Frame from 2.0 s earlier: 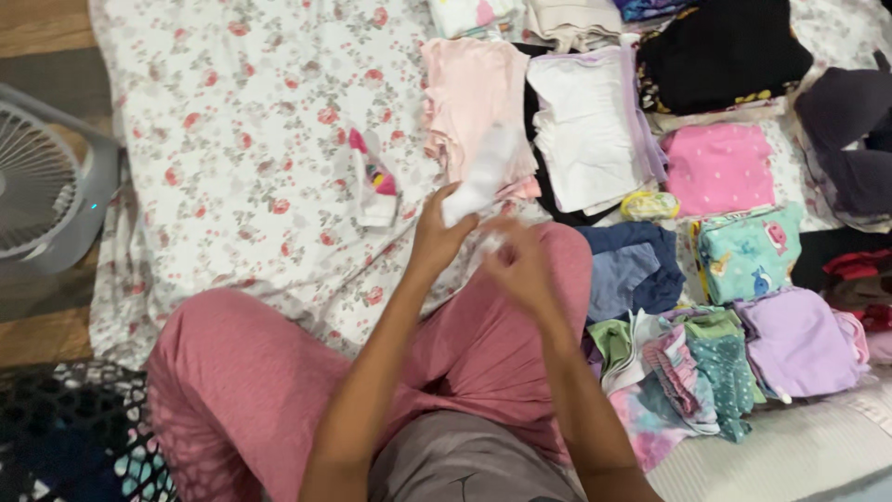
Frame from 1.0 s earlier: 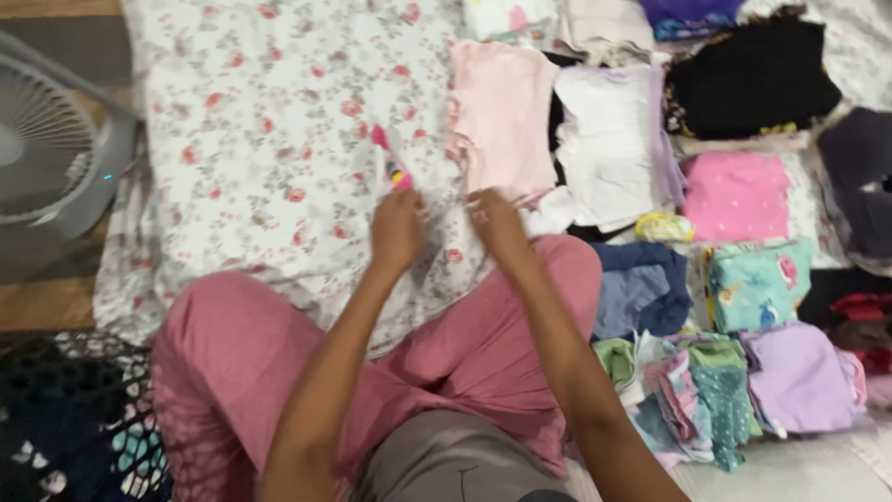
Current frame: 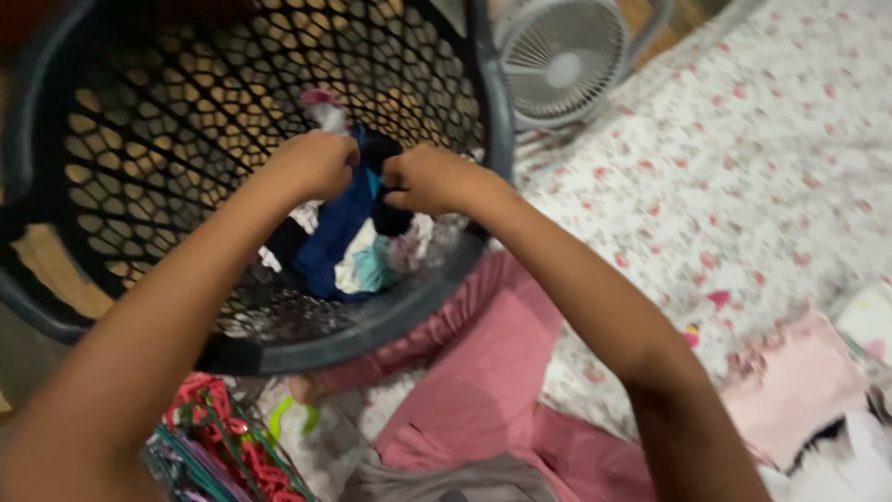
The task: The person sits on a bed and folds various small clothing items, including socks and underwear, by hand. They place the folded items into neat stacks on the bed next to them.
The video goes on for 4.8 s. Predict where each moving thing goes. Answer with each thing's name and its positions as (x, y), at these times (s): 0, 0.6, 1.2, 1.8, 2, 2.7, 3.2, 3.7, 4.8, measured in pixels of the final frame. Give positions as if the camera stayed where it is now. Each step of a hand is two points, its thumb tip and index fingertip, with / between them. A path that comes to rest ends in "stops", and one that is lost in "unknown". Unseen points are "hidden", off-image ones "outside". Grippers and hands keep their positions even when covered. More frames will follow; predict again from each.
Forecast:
white sock with pink toe and heel: (325, 112) (334, 124) (437, 191) (438, 185) (427, 181) (413, 130) (429, 129) (426, 146) hidden
bundle of navy, teal and other small clothes: (360, 223) (360, 223) (360, 223) (356, 218) (326, 162) (369, 85) (375, 92) (375, 96) (712, 167)
cream underwear with purple print: (355, 258) (355, 258) (355, 258) (330, 239) (304, 181) (311, 101) (317, 116) hidden (690, 150)
left hand: (342, 169)/(349, 162) (354, 151)/(359, 151) (365, 247)/(383, 173) (364, 200)/(374, 167) (338, 131)/(353, 91) (390, 27)/(400, 32) (359, 85)/(359, 79) (384, 204)/(386, 194) (632, 117)/(620, 92)
right hand: (393, 202)/(394, 184) (432, 178)/(426, 165) (422, 169)/(415, 165) (417, 164)/(411, 140) (397, 174)/(395, 89) (370, 61)/(391, 19) (384, 62)/(402, 20) (383, 81)/(402, 18) (595, 170)/(626, 146)

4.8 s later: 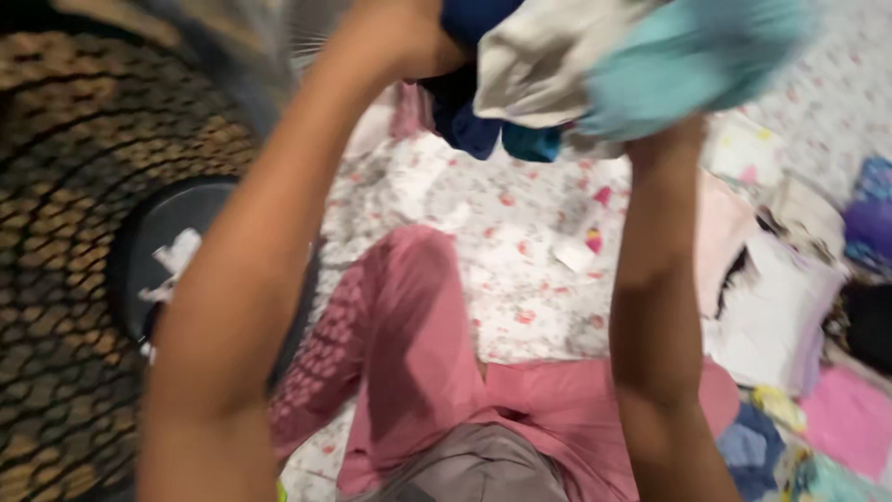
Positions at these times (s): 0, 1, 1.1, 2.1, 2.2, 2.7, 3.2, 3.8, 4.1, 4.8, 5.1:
white sock with pink toe and heel: hidden (603, 161) (585, 174) (631, 206) (642, 224) (680, 205) (661, 239) (659, 252) (684, 254) (699, 262) (748, 245)
bundle of navy, teal and other small clothes: (585, 70) (549, 126) stops
cream underwear with purple print: (557, 59) (558, 164) stops
left hand: (481, 53)/(458, 25) (494, 180)/(485, 170) (499, 191)/(492, 187) (532, 243)/(535, 239) (533, 244)/(536, 240) (537, 265)/(538, 257) (550, 281)/(555, 267) (543, 269)/(542, 267) (554, 284)/(560, 274) (563, 266)/(569, 273) (563, 264)/(572, 248)
right hand: (473, 116)/(494, 77) (536, 197)/(555, 183) (530, 208)/(542, 196) (550, 260)/(546, 256) (559, 259)/(554, 257) (564, 265)/(570, 274) (563, 272)/(569, 273) (567, 282)/(574, 293) (578, 277)/(587, 270) (591, 286)/(566, 274) (612, 279)/(577, 265)

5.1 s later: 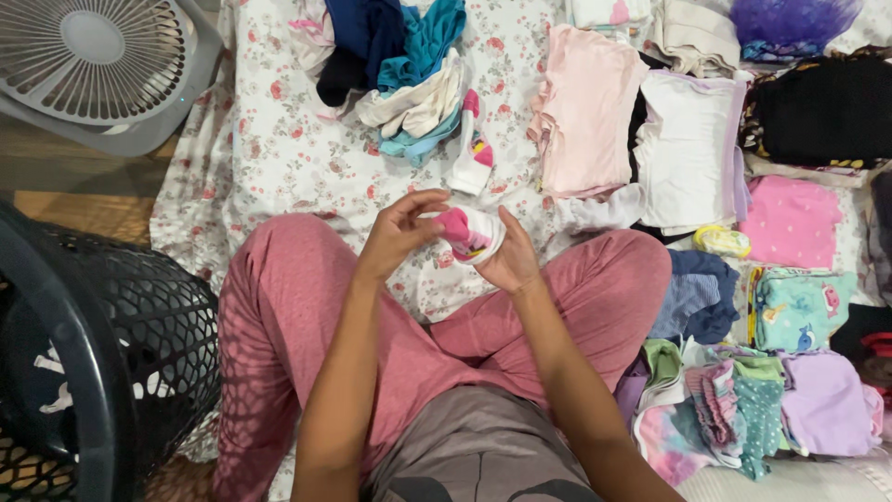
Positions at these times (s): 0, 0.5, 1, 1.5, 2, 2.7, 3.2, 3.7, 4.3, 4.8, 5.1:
white sock with pink toe and heel: (472, 146) (472, 146) (472, 146) (467, 137) (452, 184) (452, 190) (447, 196) (459, 219) (456, 233) (465, 236) (466, 214)
white sock with pink toe and heel: (470, 234) (458, 232) (458, 223) (428, 227) stops
left hand: (438, 222)/(443, 199) (435, 214)/(442, 208) (405, 209)/(412, 206) (421, 207)/(426, 192) (442, 201)/(444, 200) (445, 212)/(440, 200) (434, 213)/(433, 213) (452, 209)/(457, 210) (459, 208)/(465, 216) (444, 211)/(447, 206) (411, 181)/(413, 181)
right hand: (504, 206)/(464, 208) (496, 210)/(459, 215) (496, 232)/(492, 224) (452, 186)/(451, 173) (464, 208)/(458, 210) (465, 198)/(463, 188) (461, 200)/(455, 186) (471, 207)/(466, 193) (516, 216)/(459, 212) (503, 203)/(465, 211) (517, 209)/(512, 214)

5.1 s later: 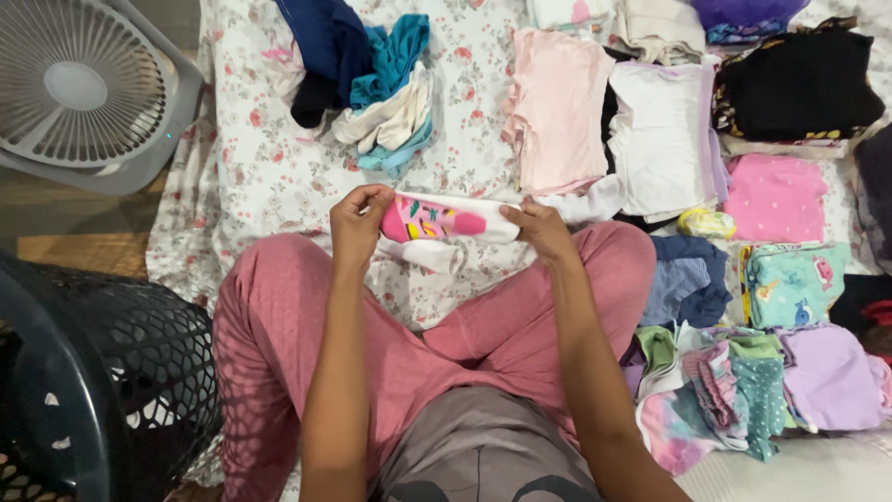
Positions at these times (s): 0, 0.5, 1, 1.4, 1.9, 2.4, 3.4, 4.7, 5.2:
white sock with pink toe and heel: (446, 219) (445, 206) (451, 211) (468, 218) (475, 222) (493, 219) (471, 240) (443, 235) hidden
white sock with pink toe and heel: (422, 254) (422, 254) (422, 254) (422, 254) (422, 254) (422, 254) (441, 224) (441, 227) (448, 212)
left hand: (392, 193)/(394, 193) (408, 212)/(398, 196) (424, 199)/(415, 202) (448, 207)/(437, 188) (465, 224)/(463, 214) (454, 244)/(436, 232) (463, 235)/(463, 234) (452, 240)/(440, 225) (430, 233)/(425, 230)
right hand: (501, 211)/(498, 216) (502, 214)/(501, 205) (468, 218)/(469, 210) (485, 223)/(481, 209) (486, 206)/(462, 204) (498, 217)/(494, 210) (467, 242)/(469, 246) (478, 230)/(464, 221) (465, 249)/(458, 245)

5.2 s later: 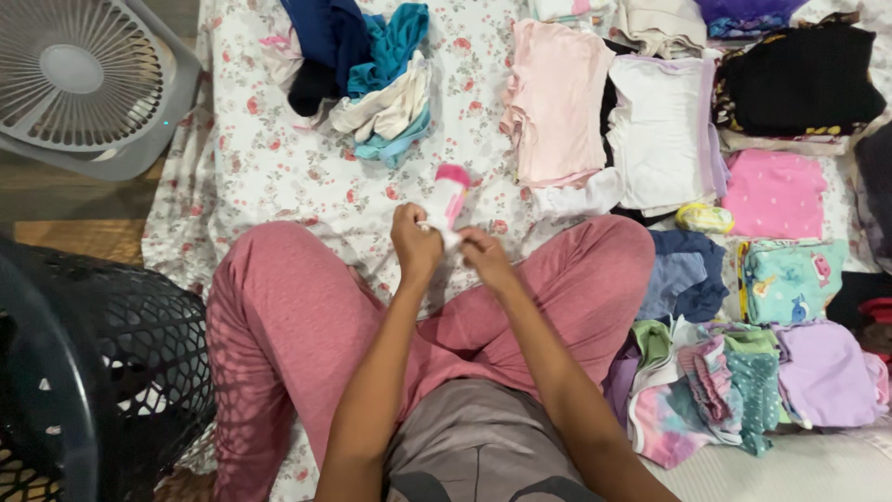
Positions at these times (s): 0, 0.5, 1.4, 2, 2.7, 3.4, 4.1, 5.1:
white sock with pink toe and heel: (445, 204) (468, 198) (609, 175) (586, 176) stops
cream underwear with purple print: (385, 105) (385, 105) (385, 105) (393, 106) (404, 113) (426, 189) (411, 212) (423, 196)
left hand: (427, 225)/(422, 222) (459, 237)/(457, 231) (567, 197)/(566, 167) (393, 135)/(384, 127) (386, 110)/(382, 109) (404, 220)/(393, 206) (357, 186)/(350, 182) (416, 199)/(401, 175)
right hand: (463, 242)/(455, 238) (460, 243)/(474, 238) (576, 199)/(576, 176) (489, 181)/(487, 159) (441, 173)/(456, 136) (453, 210)/(452, 201) (468, 207)/(466, 209) (436, 198)/(438, 189)

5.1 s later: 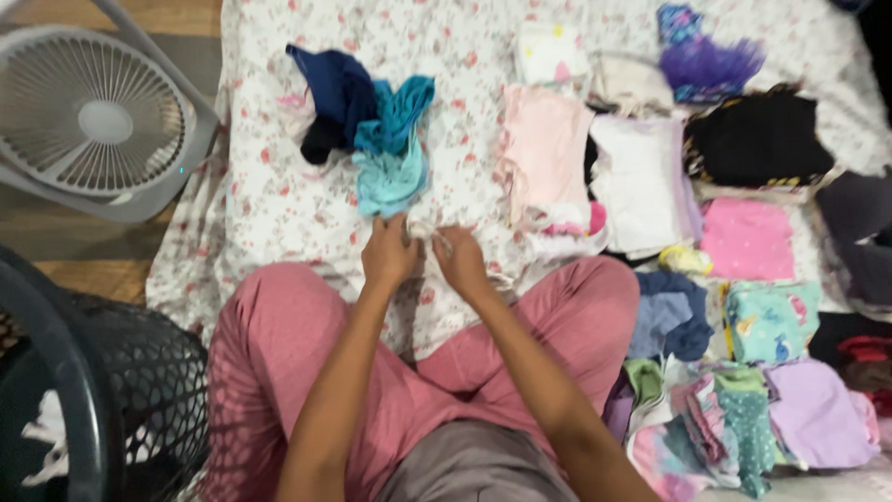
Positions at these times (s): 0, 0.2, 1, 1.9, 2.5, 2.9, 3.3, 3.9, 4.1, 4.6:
cream underwear with purple print: (422, 240) (427, 243) (492, 259) (444, 195) (481, 131) (468, 205) (480, 161) (475, 132) (494, 144) (532, 158)
left hand: (416, 242)/(402, 221) (418, 237)/(413, 229) (433, 260)/(449, 257) (395, 224)/(390, 219) (385, 170)/(398, 150) (389, 184)/(401, 180) (411, 159)/(385, 144) (432, 31)/(434, 21) (489, 34)/(494, 23) (549, 161)/(551, 148)
right hand: (434, 242)/(436, 234) (444, 249)/(447, 231) (574, 240)/(548, 213) (495, 202)/(493, 198) (536, 151)/(529, 136) (540, 190)/(529, 185) (557, 168)/(580, 144) (527, 206)/(543, 185) (528, 212)/(536, 208) (570, 192)/(582, 179)

